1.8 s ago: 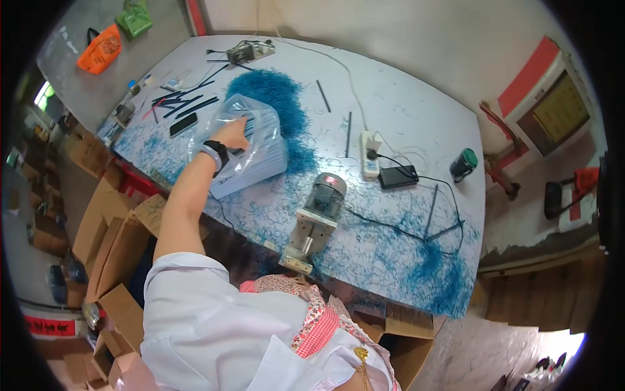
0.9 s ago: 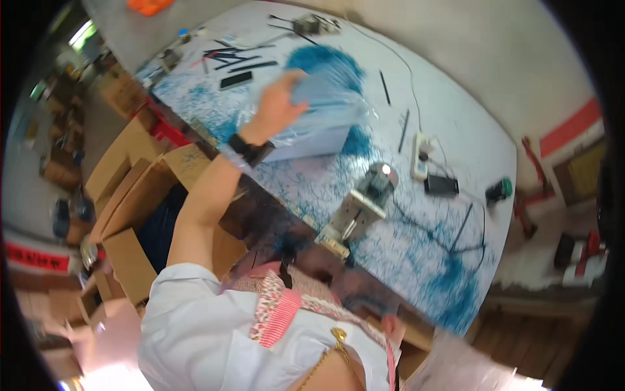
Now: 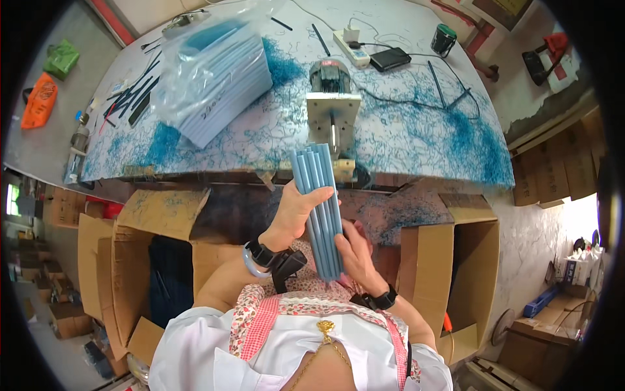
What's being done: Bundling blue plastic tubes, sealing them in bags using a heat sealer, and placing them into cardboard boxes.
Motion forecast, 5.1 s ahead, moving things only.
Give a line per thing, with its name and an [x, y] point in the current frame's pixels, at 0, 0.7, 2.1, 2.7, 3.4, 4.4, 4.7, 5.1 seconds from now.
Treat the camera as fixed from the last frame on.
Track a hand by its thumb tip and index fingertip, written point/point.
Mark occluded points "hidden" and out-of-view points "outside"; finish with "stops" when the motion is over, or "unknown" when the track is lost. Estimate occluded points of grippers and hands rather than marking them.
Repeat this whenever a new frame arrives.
bundle of light blue plastic tubes: [319, 210] [310, 244] [311, 236] [308, 222] [308, 230] [319, 215] [312, 218] [309, 220]
left hand: [331, 191]/[330, 183] [320, 229]/[319, 224] [325, 232]/[323, 225] [323, 212]/[321, 209] [321, 228]/[321, 223] [330, 203]/[330, 197] [326, 207]/[327, 201] [323, 216]/[323, 215]
right hand: [331, 238]/[330, 224] [341, 224]/[329, 224] [334, 228]/[330, 221] [333, 240]/[334, 229] [337, 229]/[342, 213] [329, 243]/[333, 228] [337, 230]/[341, 214] [336, 231]/[338, 216]

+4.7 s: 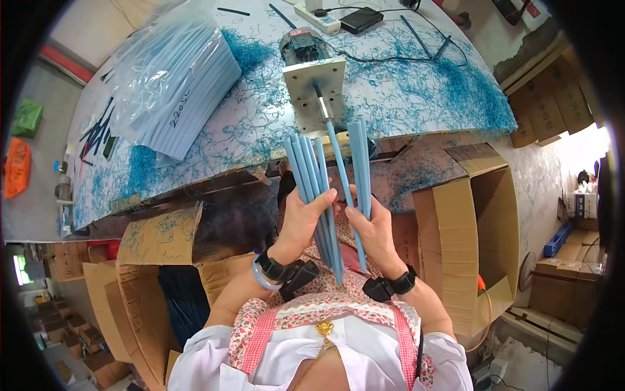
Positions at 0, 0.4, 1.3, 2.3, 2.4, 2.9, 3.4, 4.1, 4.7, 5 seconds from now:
bundle of light blue plastic tubes: [318, 203] [316, 206] [329, 198] [351, 200] [351, 200] [365, 199] [361, 193] [369, 196] [371, 188] [363, 205]
left hand: [332, 187]/[331, 180] [331, 198]/[330, 197] [327, 180]/[327, 176] [341, 179]/[343, 181] [345, 180]/[346, 181] [343, 177]/[345, 183] [347, 171]/[350, 175] [343, 171]/[345, 179] [345, 160]/[351, 167] [347, 176]/[356, 185]
right hand: [350, 210]/[349, 192] [349, 211]/[347, 195] [341, 226]/[341, 212] [354, 229]/[355, 215] [350, 234]/[351, 218] [352, 232]/[351, 214] [355, 233]/[353, 219] [354, 231]/[353, 217] [357, 229]/[354, 208] [354, 243]/[355, 218]

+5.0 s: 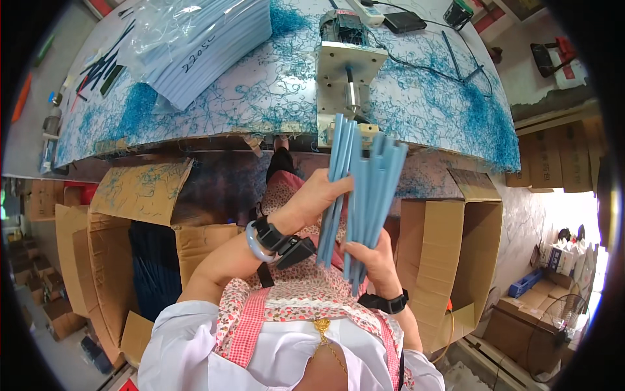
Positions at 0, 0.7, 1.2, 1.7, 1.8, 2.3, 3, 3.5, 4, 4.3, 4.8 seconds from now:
bundle of light blue plastic tubes: [367, 205] [375, 209] [373, 199] [390, 216] [386, 208] [375, 207] [389, 213] [384, 218] [369, 235] [345, 236] [320, 201]
left hand: [360, 172]/[365, 183] [361, 168]/[366, 183] [361, 159]/[367, 178] [366, 184]/[369, 196] [364, 175]/[367, 187] [361, 167]/[367, 185] [363, 168]/[373, 181] [355, 161]/[363, 165] [357, 271]/[363, 248] [380, 225]/[382, 220] [343, 189]/[342, 174]
right hand: [348, 241]/[354, 216] [347, 244]/[352, 222] [347, 238]/[359, 211] [359, 249]/[366, 229] [359, 240]/[362, 227] [346, 247]/[359, 221] [358, 251]/[365, 226] [376, 266]/[382, 241] [398, 238]/[398, 198] [386, 191]/[383, 162] [359, 209]/[354, 200]

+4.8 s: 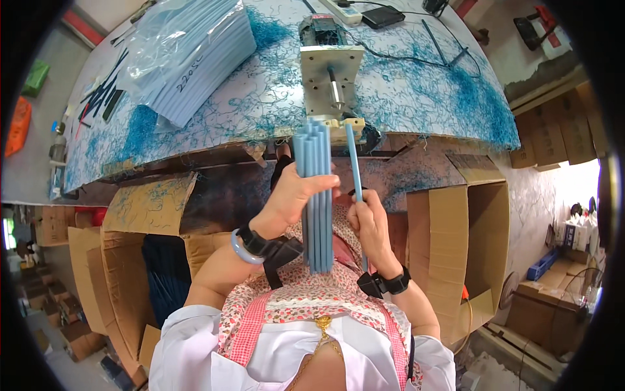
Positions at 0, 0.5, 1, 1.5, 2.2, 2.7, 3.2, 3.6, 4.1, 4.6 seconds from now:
bundle of light blue plastic tubes: [316, 198] [309, 210] [313, 193] [318, 213] [322, 184] [325, 190] [317, 197] [326, 184] [322, 180] [328, 199]
left hand: [335, 183]/[334, 170] [325, 199]/[327, 189] [333, 181]/[329, 165] [333, 204]/[333, 193] [340, 169]/[335, 155] [341, 176]/[338, 162] [330, 196]/[329, 183] [339, 173]/[338, 162] [336, 166]/[335, 159] [330, 197]/[335, 190]
right hand: [355, 202]/[350, 194] [352, 181]/[336, 180] [346, 187]/[337, 183] [345, 183]/[339, 171] [339, 207]/[341, 190] [345, 214]/[352, 196] [349, 208]/[350, 191] [341, 208]/[339, 195] [345, 199]/[345, 183] [346, 194]/[346, 183]

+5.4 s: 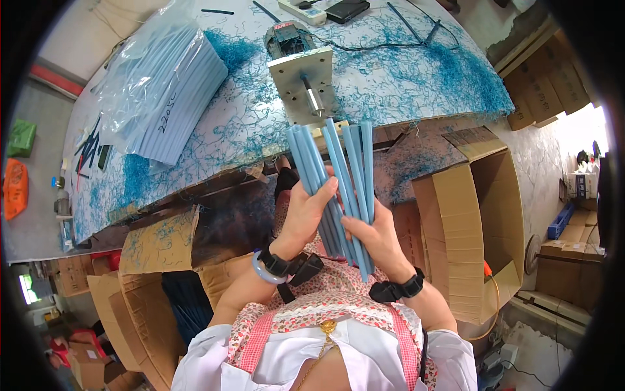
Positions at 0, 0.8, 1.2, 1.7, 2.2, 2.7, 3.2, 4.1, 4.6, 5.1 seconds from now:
bundle of light blue plastic tubes: [339, 195] [339, 194] [347, 190] [346, 190] [352, 199] [343, 195] [375, 191] [375, 197] [374, 191] [362, 195]
left hand: [336, 181]/[338, 174] [330, 182]/[333, 177] [340, 170]/[343, 172] [339, 169]/[340, 174] [344, 173]/[349, 180] [342, 165]/[349, 175] [346, 161]/[353, 170] [350, 170]/[360, 185] [346, 161]/[356, 175] [352, 161]/[366, 175]
right hand: [346, 213]/[347, 197] [345, 212]/[346, 197] [348, 224]/[349, 208] [348, 219]/[347, 209] [349, 232]/[349, 209] [345, 236]/[345, 212] [355, 226]/[354, 204] [364, 241]/[362, 223] [361, 225]/[360, 213] [356, 241]/[366, 212]

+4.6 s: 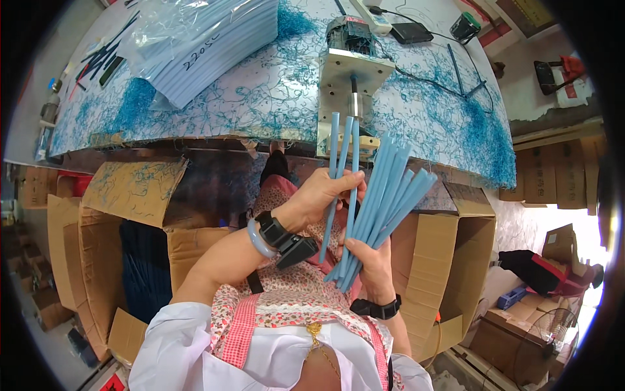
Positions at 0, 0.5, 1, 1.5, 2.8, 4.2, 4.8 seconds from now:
bundle of light blue plastic tubes: [375, 210] [360, 209] [372, 205] [383, 210] [436, 314] [424, 290] [428, 187]
left hand: [360, 172]/[362, 188] [365, 174]/[373, 192] [357, 166]/[363, 185] [359, 176]/[366, 185] [299, 244]/[302, 228] [262, 259]/[257, 244] [270, 269]/[274, 258]
right hand: [352, 238]/[353, 225] [338, 249]/[355, 225] [347, 243]/[349, 218] [355, 246]/[363, 223] [412, 326]/[435, 292] [399, 303]/[415, 278] [402, 216]/[404, 200]

